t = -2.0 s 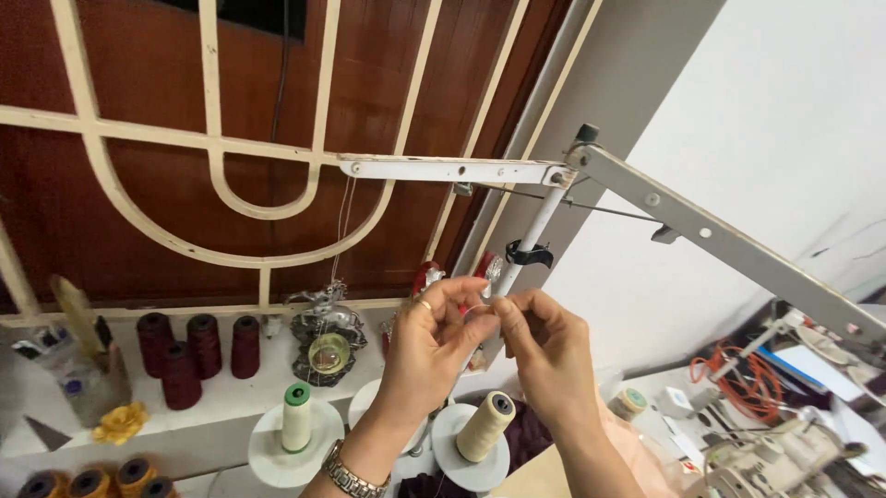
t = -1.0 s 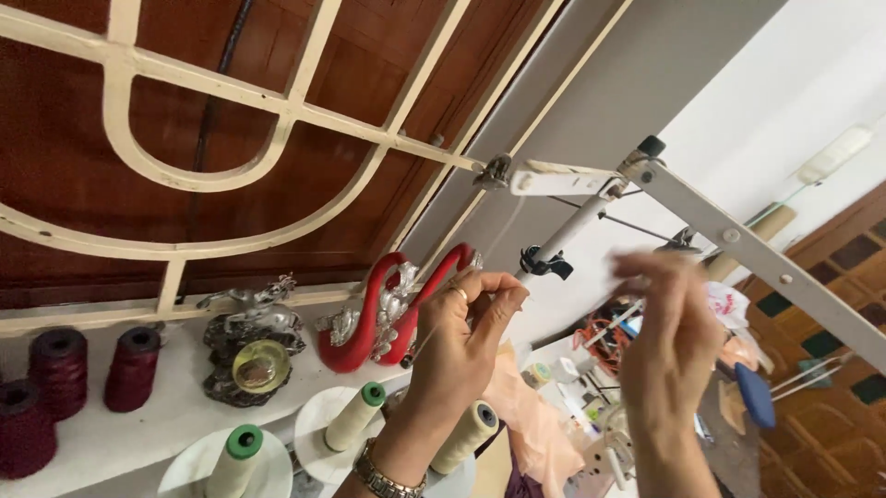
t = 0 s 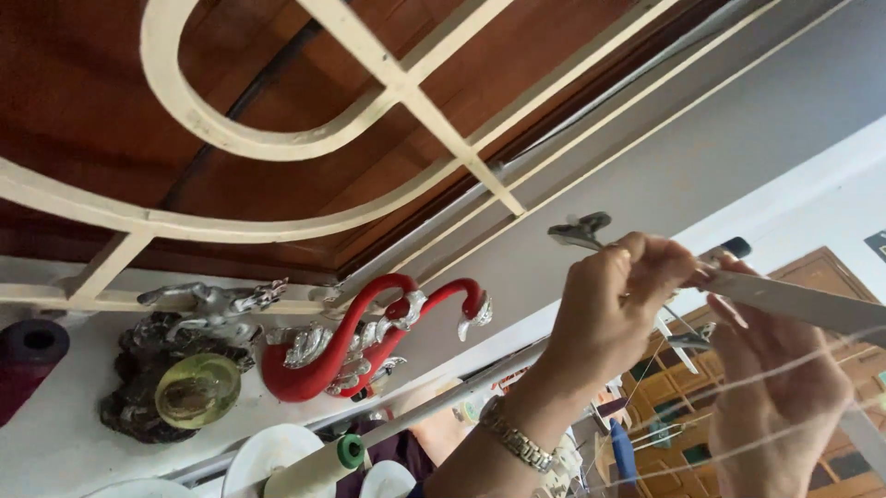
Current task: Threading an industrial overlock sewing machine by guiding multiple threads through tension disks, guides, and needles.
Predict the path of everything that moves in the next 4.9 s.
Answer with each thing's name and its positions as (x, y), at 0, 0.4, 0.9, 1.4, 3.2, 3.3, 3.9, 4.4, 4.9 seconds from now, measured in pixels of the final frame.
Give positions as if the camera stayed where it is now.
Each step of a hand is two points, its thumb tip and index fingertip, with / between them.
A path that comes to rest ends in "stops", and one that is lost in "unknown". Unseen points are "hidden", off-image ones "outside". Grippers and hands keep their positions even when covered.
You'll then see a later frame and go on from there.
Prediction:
cream thread strand: (696, 270) (702, 269) (693, 273) (696, 279) (697, 275) (703, 279) (705, 282) (701, 287) (704, 294)
left hand: (692, 271)/(694, 265) (694, 264)/(694, 259) (683, 268)/(688, 265) (685, 267)/(691, 270) (692, 278)/(701, 272) (692, 280)/(702, 274) (694, 284)/(705, 272) (697, 282)/(705, 272) (711, 297)/(703, 282)

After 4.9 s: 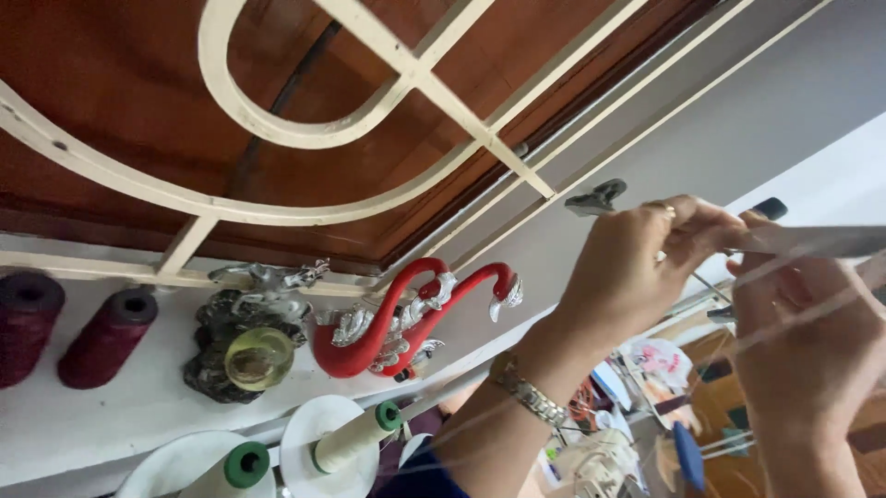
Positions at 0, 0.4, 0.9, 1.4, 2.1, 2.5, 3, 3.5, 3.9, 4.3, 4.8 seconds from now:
cream thread strand: (737, 242) (762, 270) (833, 368) outside outside outside outside outside outside outside outside
left hand: (735, 236)/(735, 230) (730, 278)/(690, 235) outside/(798, 477) outside outside outside outside outside outside outside outside
right hand: (763, 254)/(741, 239) (778, 284)/(765, 275) (833, 397)/(834, 397) outside outside outside outside outside outside outside outside

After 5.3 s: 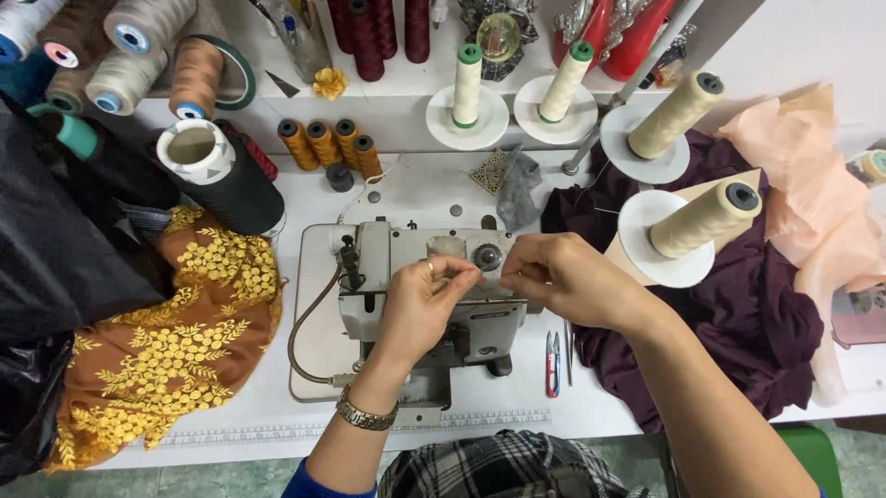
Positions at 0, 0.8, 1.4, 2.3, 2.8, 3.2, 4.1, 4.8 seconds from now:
cream thread strand: (491, 277) (495, 277) (495, 279) (468, 272) (472, 274) stops
left hand: (474, 274)/(480, 270) (484, 280)/(488, 281) (487, 280)/(492, 282) (461, 279)/(461, 281) (468, 279)/(469, 275) (469, 286)/(473, 284) (459, 279)/(465, 285) (464, 284)/(465, 287)
right hand: (510, 282)/(509, 286) (542, 238)/(537, 235) (496, 287)/(491, 269) (472, 271)/(473, 274) (475, 272)/(476, 276) (479, 267)/(479, 274) (486, 283)/(476, 275) (488, 282)/(481, 280)

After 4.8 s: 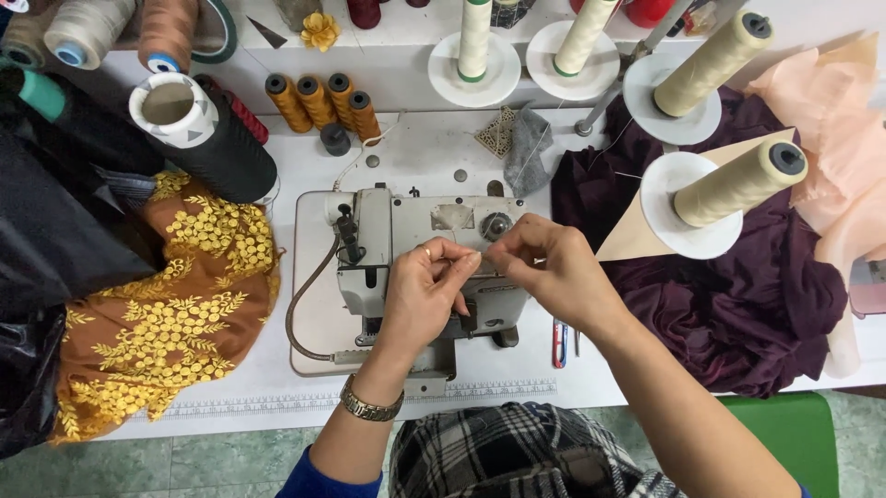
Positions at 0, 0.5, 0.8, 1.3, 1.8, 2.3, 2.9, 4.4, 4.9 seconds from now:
cream thread cone with black core: (710, 65) (710, 65) (710, 65) (710, 65) (710, 65) (710, 65) (710, 65) outside outside
cream thread strand: (485, 253) (498, 250) (494, 256) (475, 235) hidden hidden hidden hidden hidden
cream thread strand: hidden hidden hidden hidden hidden (660, 172) (678, 30) outside outside
left hand: (473, 260)/(474, 263) (475, 258)/(479, 263) (475, 260)/(479, 263) (473, 224)/(465, 239) (433, 216)/(428, 194) (653, 137)/(640, 109) (679, 21)/(677, 39) outside outside
right hand: (500, 258)/(492, 256) (521, 251)/(512, 251) (523, 257)/(509, 260) (484, 288)/(474, 285) (513, 264)/(510, 255) (755, 209)/(728, 240) (871, 281)/(818, 298) outside outside

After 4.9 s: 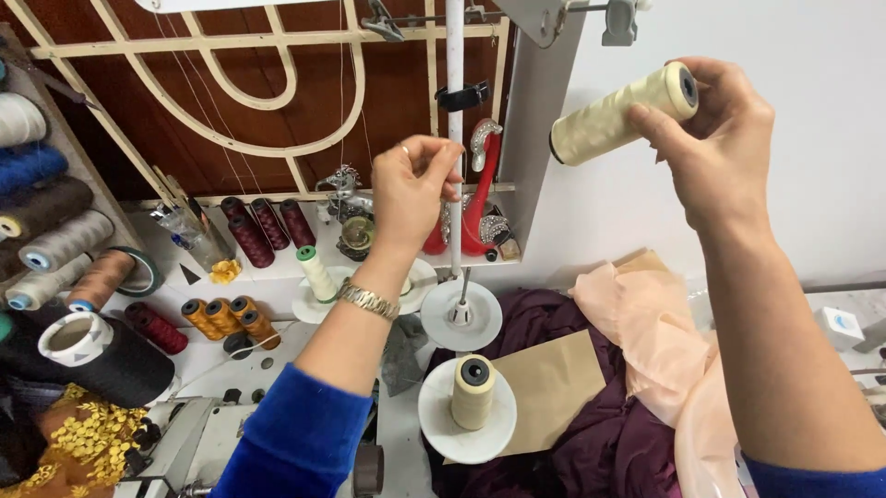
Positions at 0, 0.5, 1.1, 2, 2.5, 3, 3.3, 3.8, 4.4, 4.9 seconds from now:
cream thread cone with black core: (623, 113) (504, 205) (459, 291) (462, 293) (457, 300) stops
cream thread strand: (465, 148) (204, 273) (158, 346) (225, 342) (352, 289) (428, 285) (443, 280) (434, 278) (477, 312) (471, 315)
left hand: (455, 146)/(461, 159) (179, 274)/(185, 269) (10, 388)/(52, 369) (187, 343)/(208, 339) (339, 297)/(353, 294) (421, 280)/(434, 285) (430, 275)/(445, 279) (421, 273)/(436, 275) (483, 325)/(477, 309) (473, 323)/(466, 323)
right hand: (629, 109)/(665, 74) (502, 204)/(515, 169) (453, 289)/(457, 263) (454, 294)/(459, 268) (454, 267)/(455, 251) (442, 320)/(414, 321) (438, 320)/(424, 315) (437, 336)/(436, 326) (484, 320)/(481, 320) (489, 314)/(474, 307)

